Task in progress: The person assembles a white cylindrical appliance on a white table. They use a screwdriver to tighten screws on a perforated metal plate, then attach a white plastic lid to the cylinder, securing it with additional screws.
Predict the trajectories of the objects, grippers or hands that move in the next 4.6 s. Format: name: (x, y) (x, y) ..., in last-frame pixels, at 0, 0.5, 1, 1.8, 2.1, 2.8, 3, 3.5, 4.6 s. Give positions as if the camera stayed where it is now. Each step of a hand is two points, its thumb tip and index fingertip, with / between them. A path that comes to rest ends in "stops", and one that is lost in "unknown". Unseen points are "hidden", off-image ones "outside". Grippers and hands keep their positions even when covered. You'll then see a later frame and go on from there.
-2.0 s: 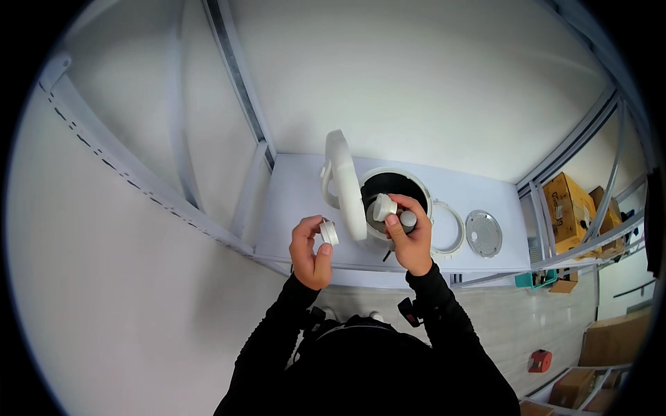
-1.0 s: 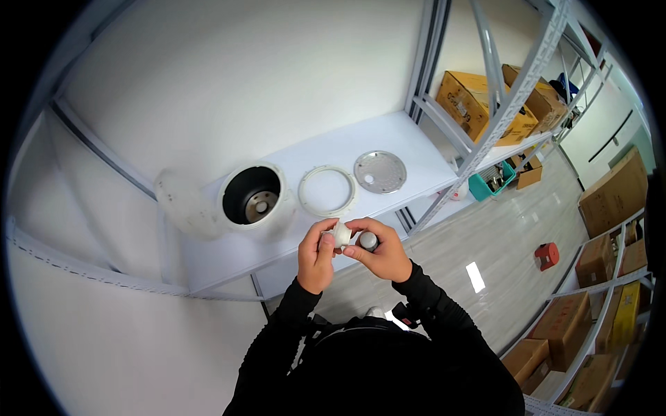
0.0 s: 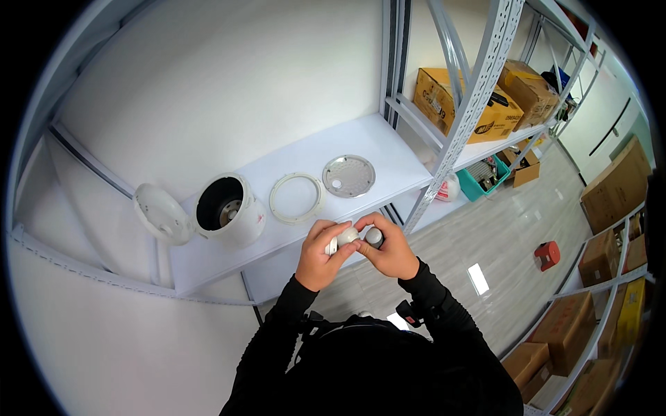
gray-handled screwdriver: (374, 237) (387, 229) (383, 209) (404, 182) (405, 181) (399, 179) (397, 180) (396, 178) (400, 171)
flat white plastic valve cap: (331, 246) (345, 241) (349, 218) hidden hidden hidden hidden hidden hidden
white plastic valve cup: (349, 237) (364, 230) (365, 212) (395, 191) (398, 190) (392, 187) (390, 189) (390, 185) (394, 180)
left hand: (354, 245)/(349, 224) (364, 240)/(362, 219) (366, 222)/(366, 202) (381, 197)/(385, 184) (387, 195)/(393, 184) (386, 197)/(390, 191) (385, 197)/(389, 192) (394, 193)/(390, 186) (383, 197)/(382, 192)
right hand: (355, 245)/(354, 226) (368, 235)/(371, 222) (369, 213)/(370, 202) (398, 185)/(403, 182) (401, 184)/(404, 180) (394, 186)/(396, 180) (393, 185)/(394, 178) (393, 182)/(391, 177) (395, 176)/(394, 170)

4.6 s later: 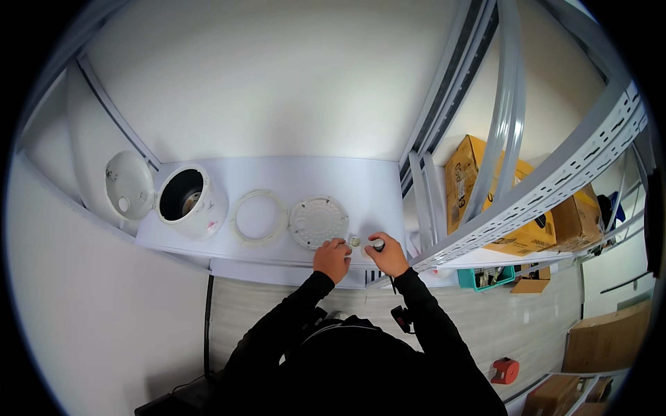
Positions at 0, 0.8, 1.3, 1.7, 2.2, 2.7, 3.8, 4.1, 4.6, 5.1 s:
white rice cooker with hinged lid: (190, 201) (190, 201) (190, 201) (190, 201) (188, 196) (186, 208) (185, 206) (184, 207) (170, 203) (170, 203)
gray-handled screwdriver: (377, 244) (325, 244) (197, 248) (193, 220) (196, 199) (181, 181) (175, 194) (174, 201) (176, 193) (178, 193)
left hand: (347, 260)/(347, 254) (314, 267)/(313, 261) (195, 261)/(192, 257) (179, 240)/(174, 226) (203, 227)/(199, 220) (172, 223)/(168, 203) (168, 206)/(176, 183) (170, 204)/(175, 188) (181, 196)/(189, 191) (181, 196)/(191, 187)
right hand: (367, 248)/(371, 240) (321, 229)/(323, 224) (195, 250)/(201, 242) (196, 226)/(200, 214) (200, 206)/(203, 194) (184, 187)/(188, 175) (177, 208)/(176, 193) (174, 216)/(176, 200) (164, 205)/(169, 193) (168, 205)/(174, 194)

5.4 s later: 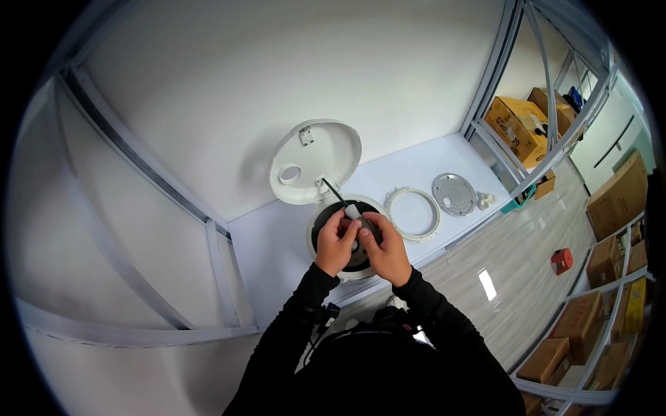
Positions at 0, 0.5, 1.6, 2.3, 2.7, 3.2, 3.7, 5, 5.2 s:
right hand: (363, 231)/(365, 217) (359, 241)/(359, 219) (355, 248)/(366, 224) (359, 245)/(365, 222) (360, 243)/(372, 219) (361, 246)/(364, 221) (366, 248)/(367, 223) (362, 242)/(372, 217) (361, 240)/(371, 216)

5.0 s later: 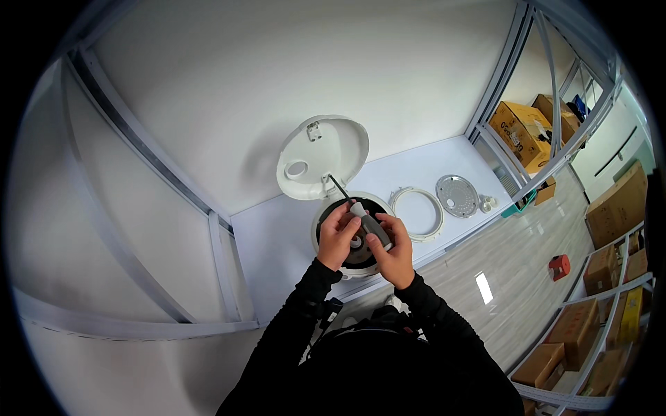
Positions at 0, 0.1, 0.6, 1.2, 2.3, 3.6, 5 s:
left hand: (357, 217)/(356, 201) (356, 217)/(356, 201) (360, 217)/(360, 202) (359, 214)/(361, 202) (335, 199)/(339, 194) (352, 221)/(353, 218) (351, 214)/(352, 214)

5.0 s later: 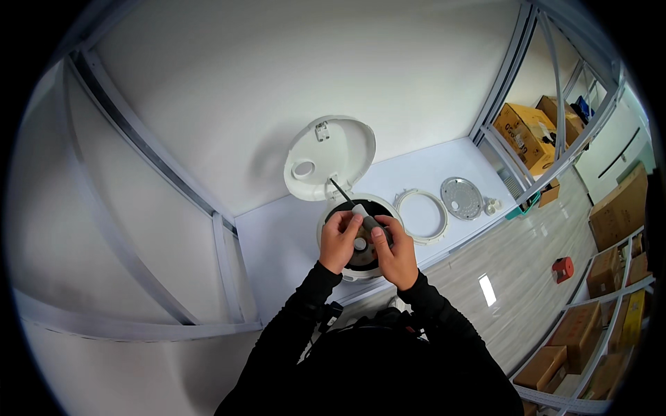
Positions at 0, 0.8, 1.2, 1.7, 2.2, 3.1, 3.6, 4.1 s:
right hand: (374, 229)/(376, 218) (366, 239)/(368, 218) (366, 239)/(372, 222) (364, 244)/(373, 222) (366, 247)/(368, 225) (360, 247)/(371, 219) (364, 245)/(375, 219) (366, 243)/(376, 219)

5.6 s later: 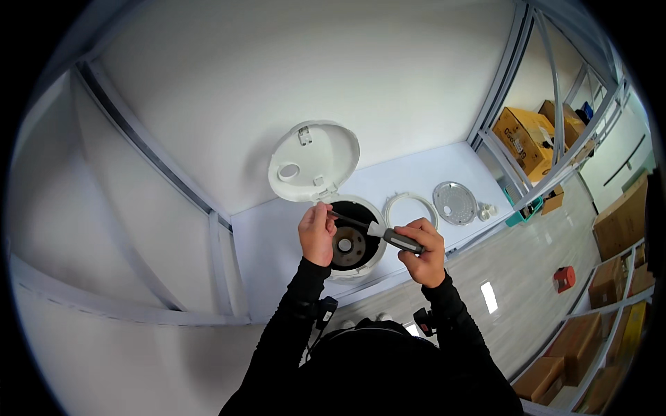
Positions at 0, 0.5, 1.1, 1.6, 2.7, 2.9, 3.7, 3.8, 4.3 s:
gray-handled screwdriver: (384, 234) (428, 230) (424, 232) (394, 209) (348, 184) (347, 183) (341, 175) (337, 177) (343, 174)
left hand: (320, 204)/(330, 209) (355, 223)/(357, 215) (360, 233)/(360, 216) (346, 225)/(350, 200) (336, 178)/(350, 178) (335, 177)/(348, 178) (324, 167)/(347, 173) (323, 166)/(347, 172) (330, 163)/(350, 170)
right hand: (407, 252)/(397, 230) (446, 246)/(442, 226) (443, 245)/(438, 227) (415, 231)/(409, 209) (354, 210)/(358, 185) (351, 210)/(356, 185) (350, 204)/(346, 187) (351, 206)/(341, 191) (359, 214)/(353, 181)

